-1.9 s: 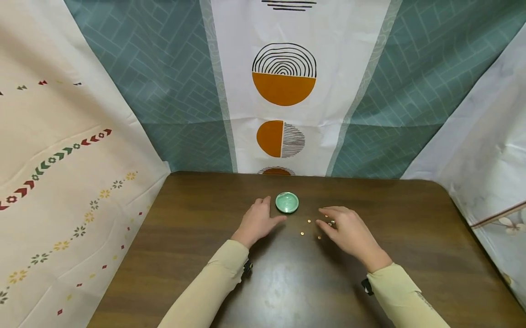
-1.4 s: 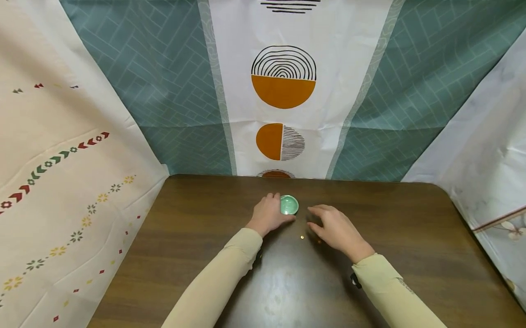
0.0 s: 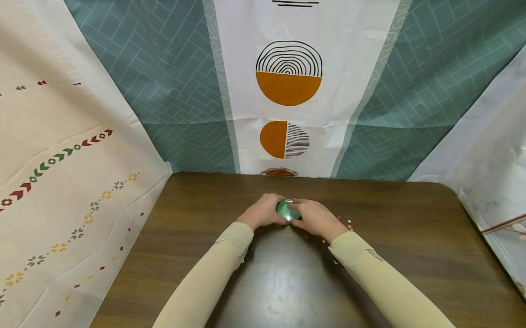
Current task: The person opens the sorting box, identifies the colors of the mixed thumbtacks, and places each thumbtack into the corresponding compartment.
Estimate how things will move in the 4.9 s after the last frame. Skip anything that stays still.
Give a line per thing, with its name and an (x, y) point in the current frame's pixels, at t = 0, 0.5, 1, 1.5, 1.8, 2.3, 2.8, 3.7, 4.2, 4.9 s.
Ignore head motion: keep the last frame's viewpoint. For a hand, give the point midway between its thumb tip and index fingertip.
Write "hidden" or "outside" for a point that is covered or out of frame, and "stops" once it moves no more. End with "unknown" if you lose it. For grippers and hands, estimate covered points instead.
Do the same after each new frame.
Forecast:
right hand: (286, 214) (286, 213) (287, 212) (287, 214) (288, 214) (288, 215) (288, 207) (290, 196) (290, 192) (318, 214)

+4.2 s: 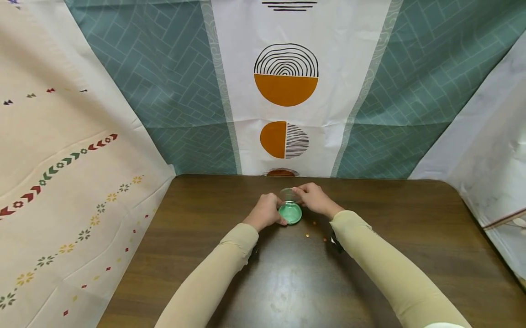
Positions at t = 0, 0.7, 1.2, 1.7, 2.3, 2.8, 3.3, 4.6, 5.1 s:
orange thumbtack with brass underside: (314, 223) (314, 223) (314, 223) hidden hidden hidden (311, 209) hidden hidden
right hand: (290, 192) (318, 212) (313, 223) (313, 224) (320, 225) (321, 227) (309, 205) (282, 208) (282, 208)

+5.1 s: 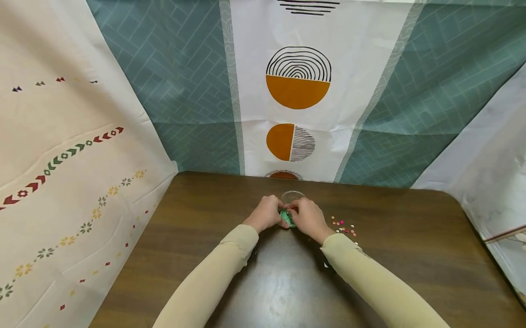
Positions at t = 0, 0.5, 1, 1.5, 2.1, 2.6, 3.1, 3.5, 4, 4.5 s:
orange thumbtack with brass underside: (309, 239) (309, 239) hidden hidden hidden hidden hidden hidden (305, 199) (295, 206)
right hand: (285, 210) (307, 228) (315, 239) (313, 239) (312, 239) (313, 237) (319, 231) (314, 211) (303, 202) (293, 207)

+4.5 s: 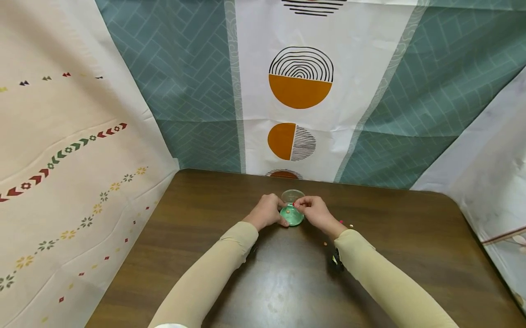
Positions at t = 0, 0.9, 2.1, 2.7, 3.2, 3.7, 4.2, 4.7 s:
right hand: (293, 206) (288, 212) (321, 220) (327, 244) (328, 246) (328, 246) (330, 245) (323, 231)

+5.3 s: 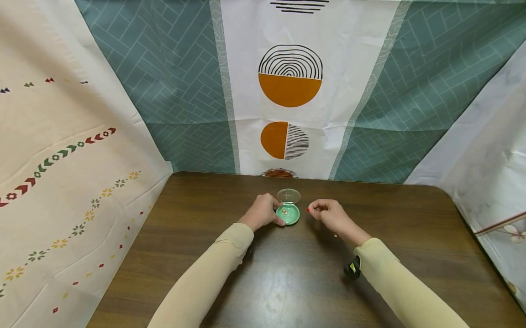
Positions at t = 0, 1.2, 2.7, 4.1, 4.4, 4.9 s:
orange thumbtack with brass underside: (308, 210) (288, 201) hidden (282, 213) stops
right hand: (308, 212) (287, 202) (293, 200) (328, 220) stops

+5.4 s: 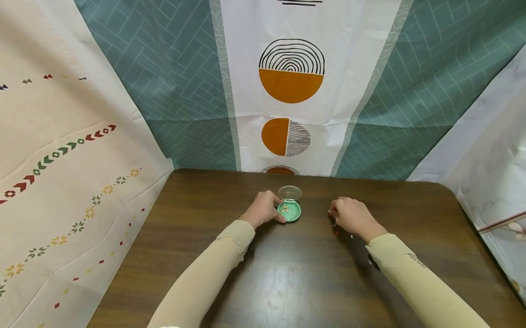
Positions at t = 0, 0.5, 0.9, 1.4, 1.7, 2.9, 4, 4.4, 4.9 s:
orange thumbtack with brass underside: hidden hidden (321, 195) (312, 195) (308, 194) (289, 202) hidden hidden hidden

